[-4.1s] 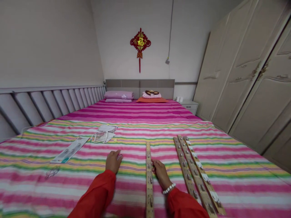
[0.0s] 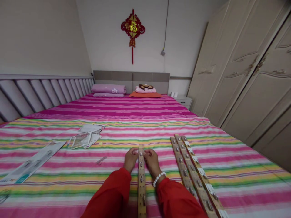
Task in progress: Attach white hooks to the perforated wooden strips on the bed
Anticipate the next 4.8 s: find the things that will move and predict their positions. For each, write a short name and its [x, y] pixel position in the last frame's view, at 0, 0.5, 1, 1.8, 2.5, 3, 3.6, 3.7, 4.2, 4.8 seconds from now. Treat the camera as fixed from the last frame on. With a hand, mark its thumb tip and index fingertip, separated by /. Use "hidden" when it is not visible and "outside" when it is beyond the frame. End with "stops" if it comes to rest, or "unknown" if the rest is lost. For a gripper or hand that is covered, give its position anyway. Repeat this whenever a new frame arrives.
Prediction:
clear adhesive hook: [101, 160] [101, 160] [101, 160] [101, 161] [127, 160] [136, 161] [139, 158] [140, 157] [141, 143] [141, 144]
left hand: [139, 153]/[139, 150] [141, 154]/[143, 150] [142, 154]/[143, 151] [99, 163]/[98, 164] [123, 157]/[120, 158] [134, 155]/[133, 155] [138, 159]/[135, 154] [140, 158]/[137, 154] [142, 145]/[140, 142] [141, 145]/[142, 142]
right hand: [144, 153]/[144, 152] [144, 153]/[139, 150] [142, 152]/[140, 150] [149, 160]/[149, 159] [148, 158]/[147, 161] [141, 160]/[141, 162] [143, 159]/[142, 155] [142, 157]/[142, 153] [143, 145]/[144, 144] [144, 146]/[144, 145]

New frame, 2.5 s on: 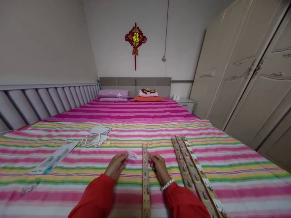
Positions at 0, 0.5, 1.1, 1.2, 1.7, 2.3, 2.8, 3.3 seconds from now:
clear adhesive hook: [132, 156] [140, 157] [143, 155] [144, 154] [145, 143] [145, 143] [145, 145] [145, 146]
left hand: [129, 153]/[127, 154] [139, 151]/[137, 152] [142, 155]/[139, 151] [144, 154]/[141, 152] [146, 144]/[144, 142] [145, 145]/[145, 142] [144, 146]/[142, 142] [145, 147]/[145, 143]
right hand: [150, 155]/[150, 158] [145, 155]/[144, 157] [146, 155]/[146, 152] [146, 154]/[145, 151] [146, 144]/[147, 143] [147, 145]/[147, 145] [146, 145]/[146, 144] [145, 146]/[142, 145]

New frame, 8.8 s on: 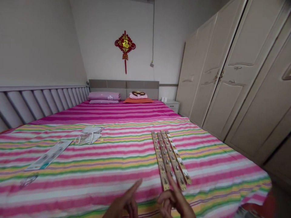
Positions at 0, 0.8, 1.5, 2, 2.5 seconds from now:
perforated wooden strip: [160, 159] [160, 159] [160, 159] [146, 160] [118, 158]
left hand: outside/[142, 183] [124, 181]/[106, 162] [134, 195]/[124, 176] [148, 190]/[133, 170] [130, 164]/[118, 157]
right hand: [163, 205]/[167, 175] [154, 177]/[157, 158] [166, 186]/[164, 185] [150, 187]/[148, 187] [125, 184]/[125, 185]

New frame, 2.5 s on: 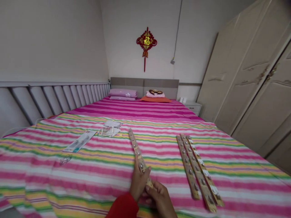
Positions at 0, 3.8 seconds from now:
perforated wooden strip: [139, 157] [142, 163]
left hand: [150, 165]/[137, 154] [145, 165]/[144, 155]
right hand: [146, 186]/[145, 186] [199, 201]/[195, 199]

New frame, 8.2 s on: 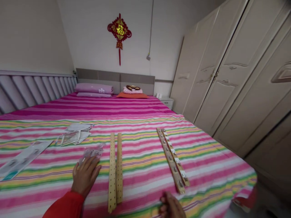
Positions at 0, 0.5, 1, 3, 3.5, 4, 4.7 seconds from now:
perforated wooden strip: [170, 159] [170, 159] [142, 155] [113, 173] [119, 171] [125, 169] [125, 170]
wooden strip with white hooks: [175, 156] [175, 156] [175, 156] [175, 156] [175, 156] [175, 156] [163, 152]
pile of clear adhesive hooks: [92, 153] [90, 158] [90, 158] hidden [101, 152] [94, 157] [94, 157]
left hand: [98, 166]/[100, 160] [109, 174]/[112, 168] [137, 177]/[131, 164] [93, 144]/[96, 147] [98, 149]/[99, 143] [127, 181]/[128, 167] [128, 177]/[127, 165]
right hand: [172, 192]/[170, 193] [180, 186]/[178, 183] [150, 181]/[148, 178] unknown

